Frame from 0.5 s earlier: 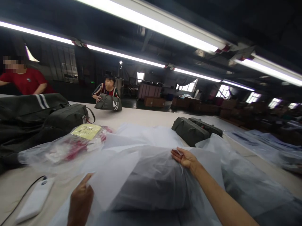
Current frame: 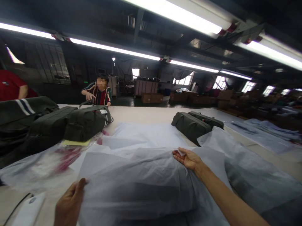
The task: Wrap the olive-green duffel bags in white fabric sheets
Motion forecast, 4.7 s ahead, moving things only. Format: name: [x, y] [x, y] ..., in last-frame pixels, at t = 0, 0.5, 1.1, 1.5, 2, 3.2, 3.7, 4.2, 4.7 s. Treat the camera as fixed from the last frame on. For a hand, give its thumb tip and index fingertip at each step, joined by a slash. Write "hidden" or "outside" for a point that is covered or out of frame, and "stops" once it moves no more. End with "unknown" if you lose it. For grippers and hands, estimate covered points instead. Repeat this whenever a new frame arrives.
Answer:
white fabric sheet: [139, 182] [136, 173] [144, 170] [139, 168] [134, 173] [136, 178] [137, 178] [134, 177] [135, 177]
left hand: [84, 179]/[84, 183] [156, 179]/[157, 169] [174, 157]/[170, 155] [172, 156]/[168, 151] [171, 156]/[167, 150] stops
right hand: [178, 150]/[178, 149] [178, 148]/[175, 148] [244, 178]/[245, 176] [232, 172]/[228, 179] [216, 163]/[217, 165] [188, 163]/[188, 167] [189, 166]/[193, 167] [197, 187]/[199, 192] [202, 183]/[197, 176]

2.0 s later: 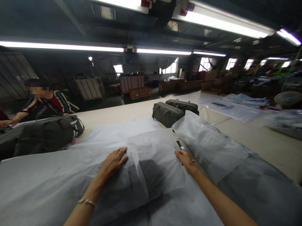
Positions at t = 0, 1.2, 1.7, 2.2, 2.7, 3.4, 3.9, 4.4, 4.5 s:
white fabric sheet: [113, 176] [112, 180] [114, 179] [113, 179] [113, 178] [113, 178] [121, 174] [129, 170] [129, 170]
left hand: [126, 156]/[127, 149] [126, 157]/[127, 148] [127, 156]/[128, 148] [127, 156]/[128, 148] [127, 156]/[127, 148] [66, 158]/[67, 157] unknown
right hand: [176, 150]/[178, 152] [139, 160]/[139, 164] [140, 163]/[146, 163] [149, 181]/[151, 186] [143, 180]/[139, 174] [133, 162]/[132, 151] [134, 162]/[133, 151] [131, 160]/[131, 150] [133, 159]/[132, 149]

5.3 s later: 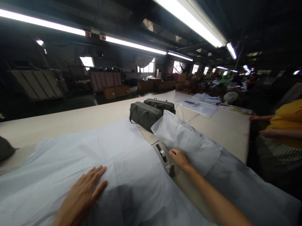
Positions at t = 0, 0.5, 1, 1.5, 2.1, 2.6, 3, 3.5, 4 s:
strip of clear tape: hidden [167, 159] [175, 171] [150, 155] [102, 169] [105, 167] stops
left hand: [104, 183]/[105, 169] [105, 182]/[105, 169] [104, 183]/[103, 169] [108, 182]/[108, 169] [111, 187]/[109, 168] [110, 188]/[108, 171] [110, 185]/[108, 171] outside [31, 217]/[40, 193]
right hand: [167, 152]/[167, 154] [167, 160]/[169, 162] [173, 168]/[176, 170] [152, 159]/[154, 160] [111, 174]/[110, 167] [107, 164]/[104, 161] [104, 158]/[104, 153] [143, 145]/[142, 144] [164, 147]/[163, 145]

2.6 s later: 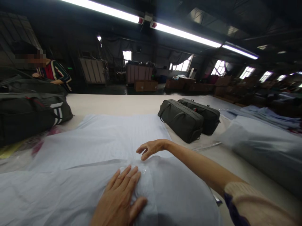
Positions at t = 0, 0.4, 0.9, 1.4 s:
left hand: [144, 199]/[142, 175] [142, 194]/[140, 173] [12, 212]/[41, 189] [71, 201]/[81, 171]
right hand: [141, 164]/[135, 156] [142, 158]/[139, 149] [193, 161]/[185, 156] [221, 175]/[213, 169]

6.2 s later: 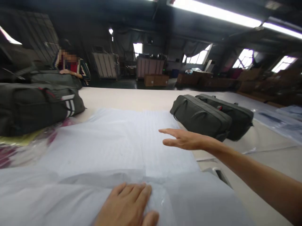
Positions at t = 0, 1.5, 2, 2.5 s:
white fabric sheet: [132, 204] outside outside outside
right hand: [163, 147]/[158, 133] outside outside [11, 198]/[23, 192]

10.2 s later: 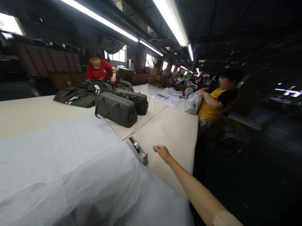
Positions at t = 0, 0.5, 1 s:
right hand: [155, 148]/[155, 152] [146, 151]/[146, 153] [145, 154]/[148, 157]

